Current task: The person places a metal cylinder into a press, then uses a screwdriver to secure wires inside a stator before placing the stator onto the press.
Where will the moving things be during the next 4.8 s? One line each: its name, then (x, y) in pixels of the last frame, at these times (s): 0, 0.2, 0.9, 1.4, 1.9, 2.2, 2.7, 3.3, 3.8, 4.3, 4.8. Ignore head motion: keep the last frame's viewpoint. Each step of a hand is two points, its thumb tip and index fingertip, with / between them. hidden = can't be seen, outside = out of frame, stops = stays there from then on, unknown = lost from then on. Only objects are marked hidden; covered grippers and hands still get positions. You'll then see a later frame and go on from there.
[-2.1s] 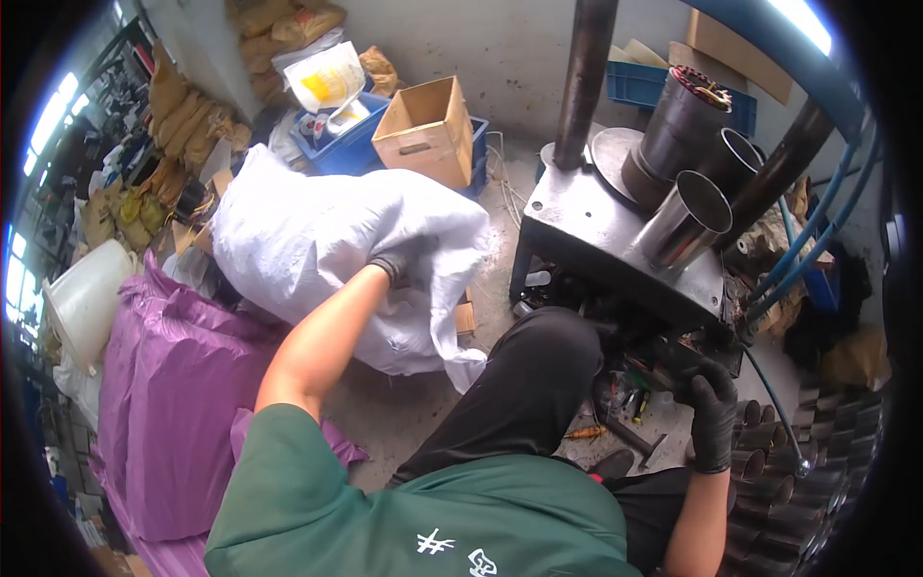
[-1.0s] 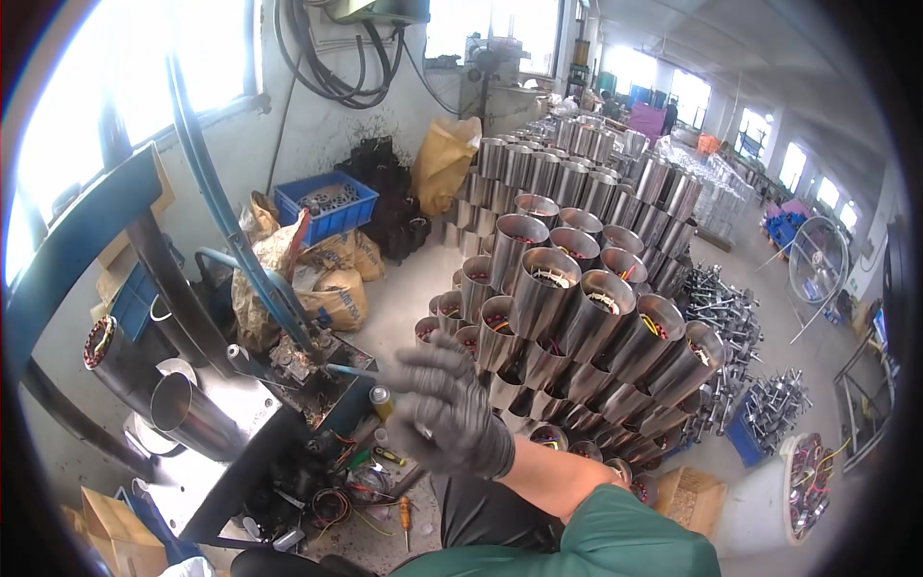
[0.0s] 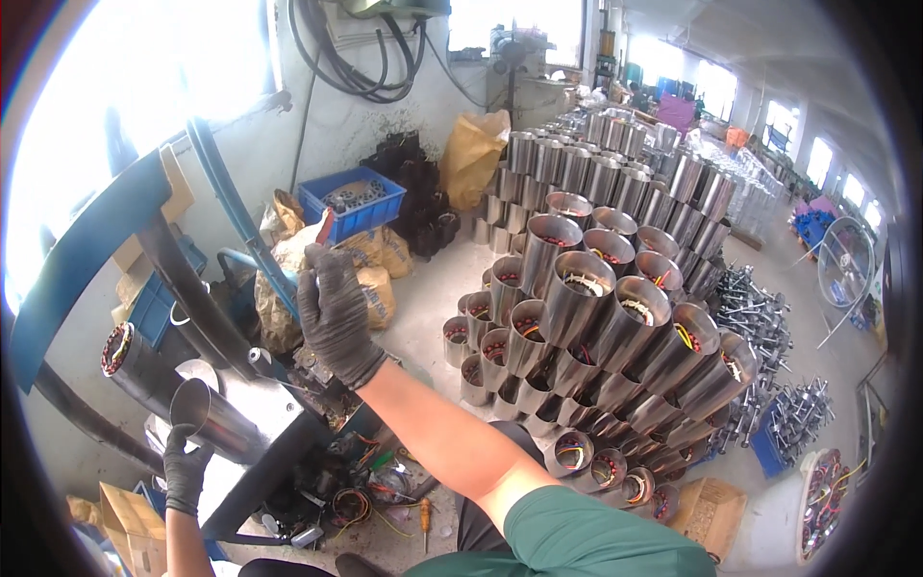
shiny steel cylinder shell: (216, 421) (217, 425) (76, 380) (101, 325) (101, 320) (124, 308) (107, 318) (102, 319) (112, 317) stops
press lever with ball knob: (314, 339) (321, 341) (345, 349) (354, 355) (353, 357) (373, 355) (339, 365) (347, 381) (383, 379) (414, 392) (401, 391)
left hand: (211, 450)/(197, 428) (217, 441)/(206, 432) (82, 402)/(76, 403) (90, 307)/(84, 314) (93, 303)/(83, 309) (111, 315)/(105, 305) (141, 352)/(110, 343) (143, 371)/(116, 367) (204, 429)/(180, 416) (210, 418)/(177, 404) (207, 419)/(176, 409)
right hand: (310, 277)/(315, 248) (301, 310)/(302, 267) (326, 268)/(336, 273) (333, 288)/(332, 248) (338, 301)/(335, 297) (344, 322)/(338, 300) (353, 363)/(351, 356) (382, 435)/(363, 395) (405, 431)/(406, 413) (472, 451)/(471, 445) (464, 449)/(470, 439)

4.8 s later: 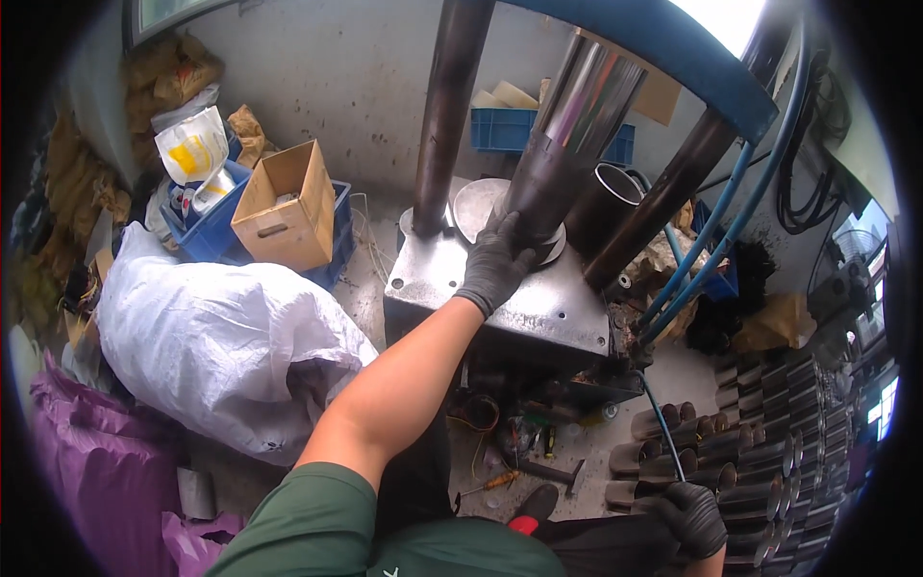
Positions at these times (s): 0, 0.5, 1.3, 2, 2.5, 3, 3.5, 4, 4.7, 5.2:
press lever with ball knob: (663, 426) (669, 419) (671, 422) (703, 372) (661, 429) (665, 421) (665, 415) (666, 424) stops
right hand: (661, 505)/(666, 504) (673, 497)/(671, 484) (678, 496)/(676, 490) (783, 321)/(797, 294) (659, 506)/(657, 498) (677, 494)/(672, 492) (680, 487)/(678, 467) (672, 497)/(669, 491) (658, 505)/(659, 501) (659, 506)/(656, 498)

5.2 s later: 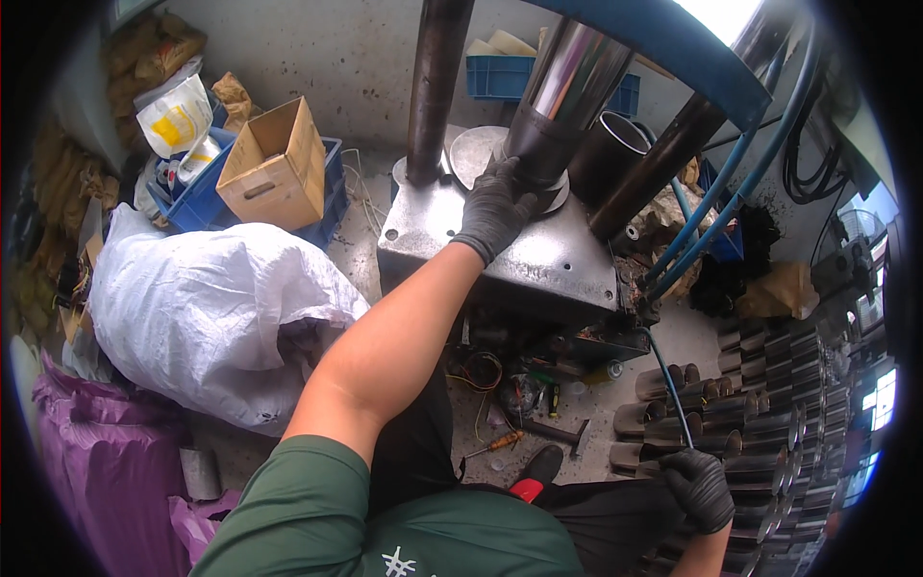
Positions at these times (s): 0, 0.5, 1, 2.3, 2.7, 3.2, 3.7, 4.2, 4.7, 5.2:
press lever with ball knob: (674, 392) (677, 379) (676, 386) (678, 378) (676, 382) (677, 382) (680, 381) (680, 379) (680, 383) (703, 365)
right hand: (668, 473)/(665, 464) (689, 457)/(682, 442) (685, 459)/(678, 448) (690, 455)/(685, 444) (690, 456)/(681, 447) (689, 454)/(681, 446) (694, 450)/(688, 443) (697, 449)/(688, 443) (691, 453)/(682, 448) (767, 370)/(770, 361)

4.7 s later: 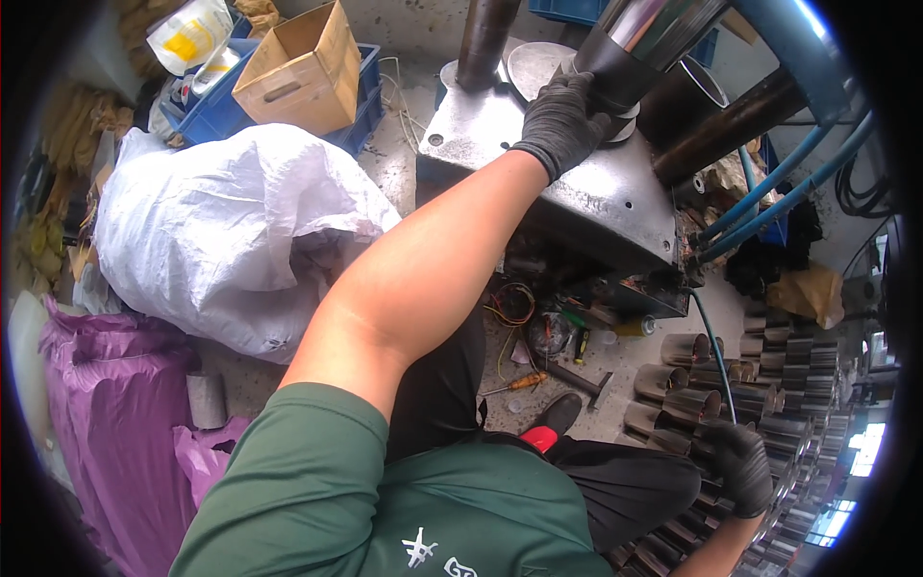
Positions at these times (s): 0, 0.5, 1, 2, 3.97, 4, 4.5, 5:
shiny steel cylinder shell: (660, 29) (660, 29) (660, 29) (660, 29) (643, 33) (647, 38) (659, 188) (612, 250)
press lever with ball knob: (720, 361) (745, 348) (780, 305) (809, 281) (766, 403) stops
dark metal sleeve fixture: (616, 74) (616, 74) (616, 74) (616, 74) hidden hidden (602, 90) (574, 144)
left hand: (603, 120)/(584, 74) (583, 112)/(566, 80) (445, 99)/(427, 94) (608, 211)/(616, 190) (589, 79)/(613, 85) (587, 76)/(613, 82) (594, 115)/(594, 133) (612, 130)/(601, 125)
right hand: (717, 440)/(709, 431) (803, 374)/(807, 365) (844, 269)/(848, 245) (837, 229)/(831, 238) outside outside/(641, 1) (632, 233)/(632, 200) (625, 277)/(607, 271)

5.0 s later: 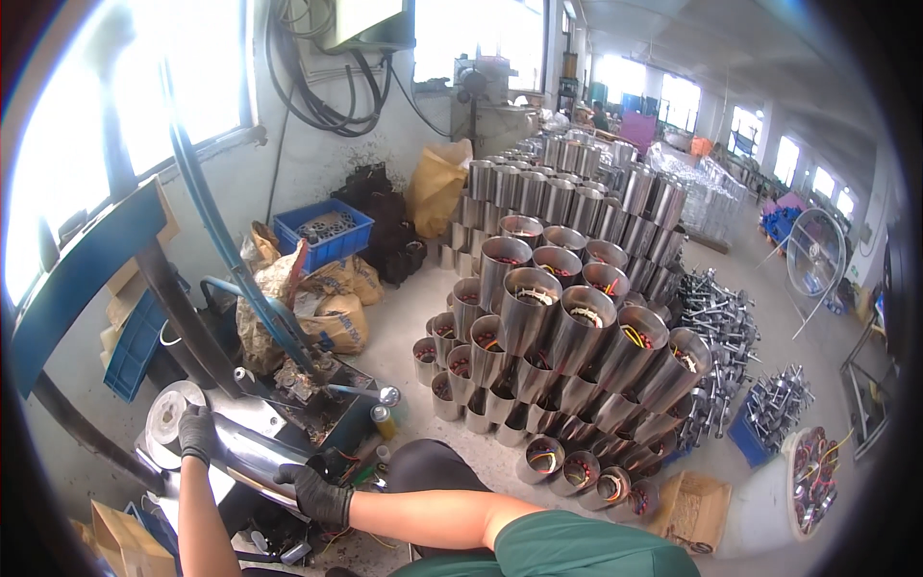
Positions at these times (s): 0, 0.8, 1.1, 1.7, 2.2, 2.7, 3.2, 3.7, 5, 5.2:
shiny steel cylinder shell: (267, 464) (269, 466) (277, 468) (366, 477) (464, 391) (570, 524) (608, 533) (598, 535) hidden hidden
dark metal sleeve fixture: (213, 437) (208, 430) (213, 432) (216, 447) (225, 439) (215, 439) (194, 433) (200, 433) (249, 434) (243, 439)
stator with coloured wires: hidden hidden hidden hidden hidden (577, 518) (619, 530) (610, 531) hidden hidden
left hand: (206, 408)/(205, 410) (200, 393)/(185, 400) (197, 394)/(184, 402) (181, 394)/(176, 404) (180, 394)/(174, 401) (177, 390)/(177, 400) (165, 382)/(160, 393) (168, 385)/(164, 397) (203, 415)/(192, 404) (201, 428)/(191, 415)
right hand: (277, 470)/(278, 476) (285, 461)/(286, 475) (297, 471)/(297, 481) (356, 455)/(351, 451) (448, 393)/(441, 393) (545, 539)/(550, 540) (592, 545)/(594, 545) (580, 553)/(582, 546) (471, 418)/(465, 413) (378, 428)/(365, 416)

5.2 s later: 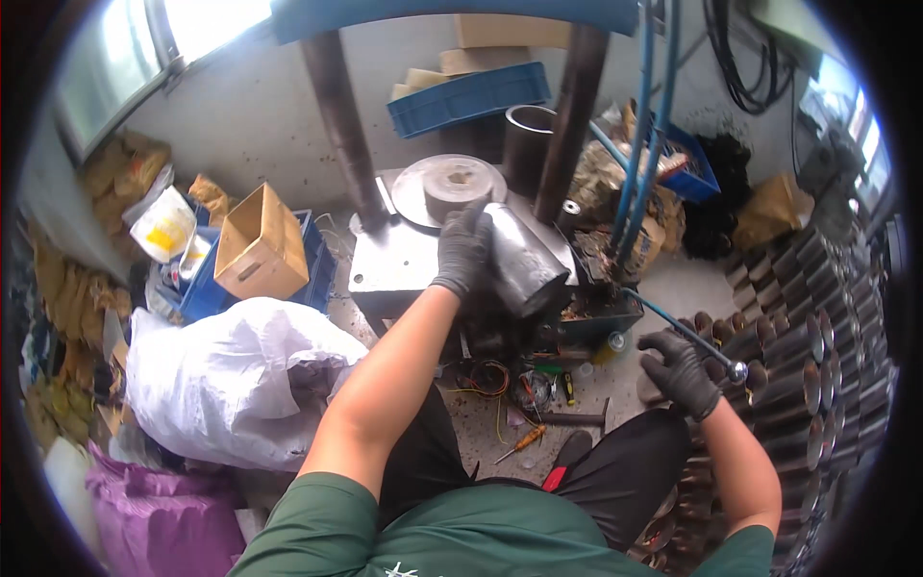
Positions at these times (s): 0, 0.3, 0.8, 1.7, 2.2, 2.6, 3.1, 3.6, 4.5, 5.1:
dark metal sleeve fixture: (522, 260) (523, 252) (503, 213) (444, 151) (456, 134) (451, 128) (453, 129) (447, 155) (419, 179) (419, 179)
left hand: (491, 217)/(486, 198) (483, 217)/(468, 205) (503, 209)/(516, 228) (497, 198)/(496, 200) (479, 199)/(464, 184) unknown
right hand: (644, 364)/(643, 345) (542, 287)/(540, 271) (519, 248)/(518, 223) (471, 132)/(460, 133) (440, 101)/(462, 102) (438, 94)/(454, 98) (434, 100)/(455, 101) (452, 129)/(451, 121) (499, 404)/(493, 379) (498, 392)/(492, 373)

